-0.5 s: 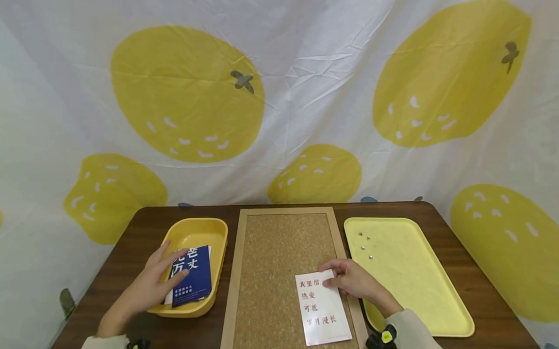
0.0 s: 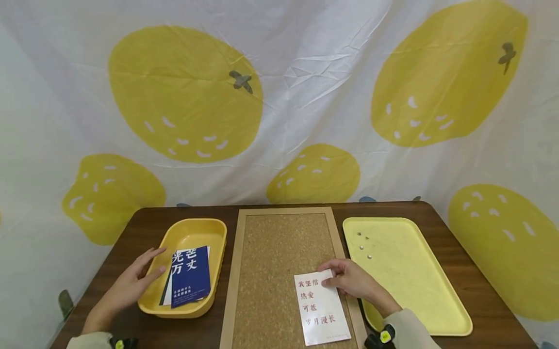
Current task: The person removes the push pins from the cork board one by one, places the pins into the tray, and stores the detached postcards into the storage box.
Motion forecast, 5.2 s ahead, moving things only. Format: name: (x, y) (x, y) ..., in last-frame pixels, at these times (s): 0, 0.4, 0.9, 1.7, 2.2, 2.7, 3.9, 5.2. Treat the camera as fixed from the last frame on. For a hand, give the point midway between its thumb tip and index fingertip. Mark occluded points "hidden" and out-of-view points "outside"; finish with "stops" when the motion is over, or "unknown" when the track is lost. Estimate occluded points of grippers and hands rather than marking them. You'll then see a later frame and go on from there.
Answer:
white postcard with red writing: (321, 307) (322, 308) (321, 307) (322, 307) (321, 305) (307, 290) (264, 263) (216, 266)
right hand: (320, 271) (320, 271) (320, 271) (320, 271) (319, 267) (308, 255) (271, 231) (231, 234)

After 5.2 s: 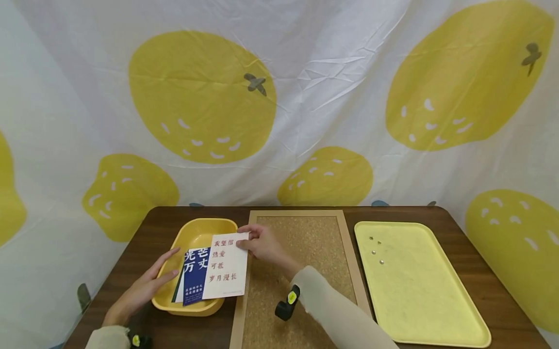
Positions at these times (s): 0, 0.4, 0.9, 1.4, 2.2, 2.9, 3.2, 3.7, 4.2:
white postcard with red writing: (226, 266) (214, 267) (205, 270) (201, 272) (201, 273) (200, 273) (199, 274) (197, 276) (195, 279)
right hand: (242, 235) (232, 236) (223, 239) (219, 240) stops

